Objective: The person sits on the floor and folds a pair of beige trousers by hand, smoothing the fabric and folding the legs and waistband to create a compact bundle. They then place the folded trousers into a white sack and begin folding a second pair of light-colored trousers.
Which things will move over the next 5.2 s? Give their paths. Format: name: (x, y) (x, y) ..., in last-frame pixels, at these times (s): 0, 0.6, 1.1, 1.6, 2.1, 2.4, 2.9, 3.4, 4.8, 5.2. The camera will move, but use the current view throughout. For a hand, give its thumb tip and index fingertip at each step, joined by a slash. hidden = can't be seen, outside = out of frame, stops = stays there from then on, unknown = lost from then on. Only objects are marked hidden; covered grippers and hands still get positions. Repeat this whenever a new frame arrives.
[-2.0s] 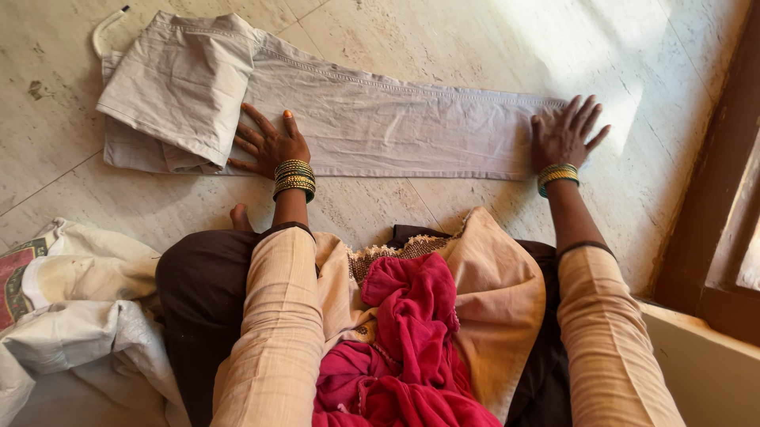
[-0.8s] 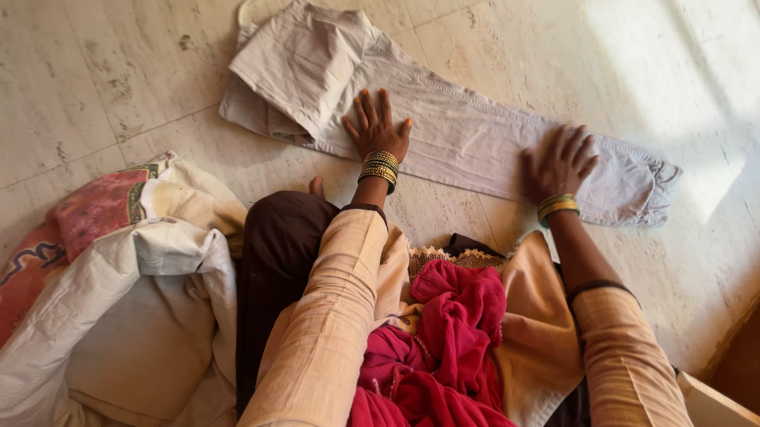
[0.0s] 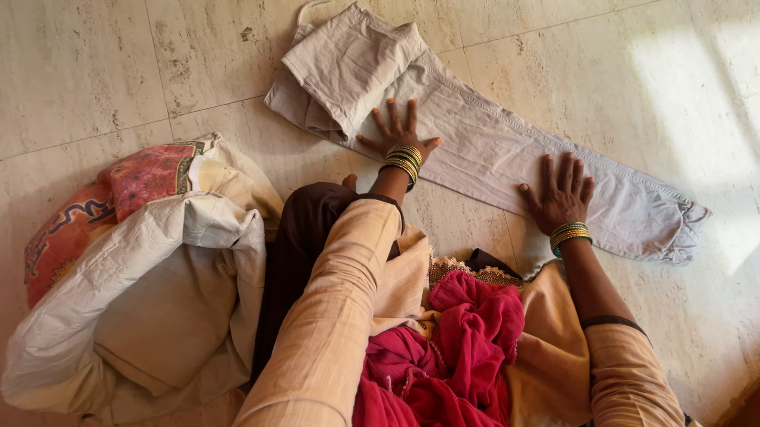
light beige drawstring trousers: (465, 142) (458, 142) (470, 152) (475, 145) (484, 148) (479, 143) (483, 138) (491, 142) (476, 142) (474, 142)
left hand: (439, 141)/(410, 100) (349, 60)/(300, 62) (440, 131)/(435, 133) (384, 96)/(357, 86) (465, 142)/(444, 106) (474, 179)/(453, 120) (467, 177)/(449, 117) (467, 179)/(448, 118) (407, 117)/(365, 96) (352, 97)/(308, 110)
right hand: (524, 186)/(550, 156) (533, 195)/(564, 167) (537, 194)/(565, 168) (538, 192)/(560, 169) (612, 167)/(624, 163) (600, 196)/(620, 194) (640, 197)/(646, 193) (746, 212)/outside (553, 177)/(593, 160) (626, 208)/(687, 218)

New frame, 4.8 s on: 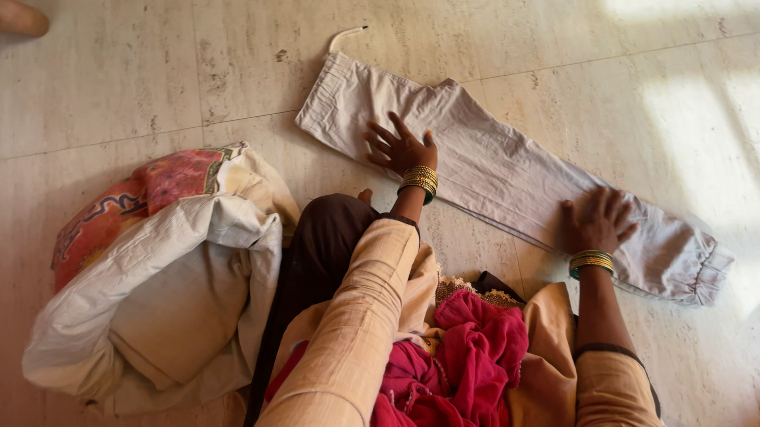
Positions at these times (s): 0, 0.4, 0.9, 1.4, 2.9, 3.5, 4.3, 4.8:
left hand: (427, 136)/(388, 114) (375, 114)/(333, 123) (357, 120)/(322, 139) (352, 109)/(348, 122) (430, 164)/(415, 133) (422, 101)/(414, 54) (456, 185)/(437, 139) (460, 200)/(438, 152)
right hand: (568, 203)/(610, 188) (642, 238)/(705, 253) (685, 249)/(719, 269) (670, 254)/(694, 259) (533, 203)/(540, 197) (514, 233)/(522, 236) (486, 219)/(513, 189) (555, 221)/(585, 193)

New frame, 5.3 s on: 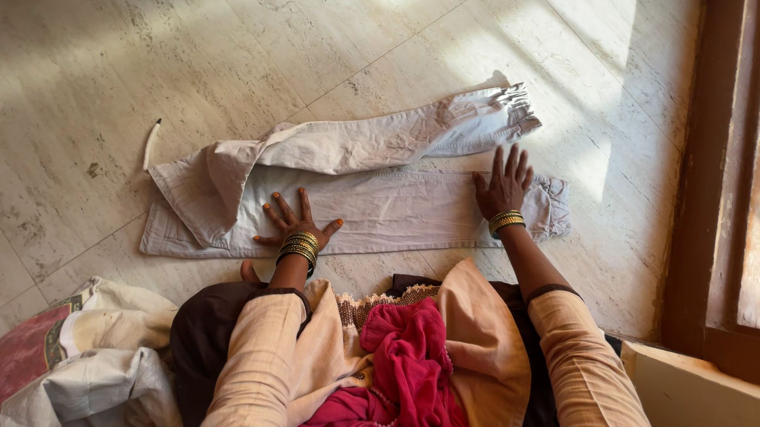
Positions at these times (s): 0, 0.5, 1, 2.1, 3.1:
light beige drawstring trousers: (356, 196) (355, 181) (360, 176) (346, 205) (366, 201)
left hand: (345, 224)/(302, 189) (309, 183)/(290, 180) (222, 174)/(230, 160) (201, 212)/(198, 212) (304, 231)/(308, 230)
right hand: (473, 173)/(501, 145) (472, 168)/(476, 159) (499, 148)/(508, 159) (584, 180)/(584, 174) (599, 194)/(608, 185)

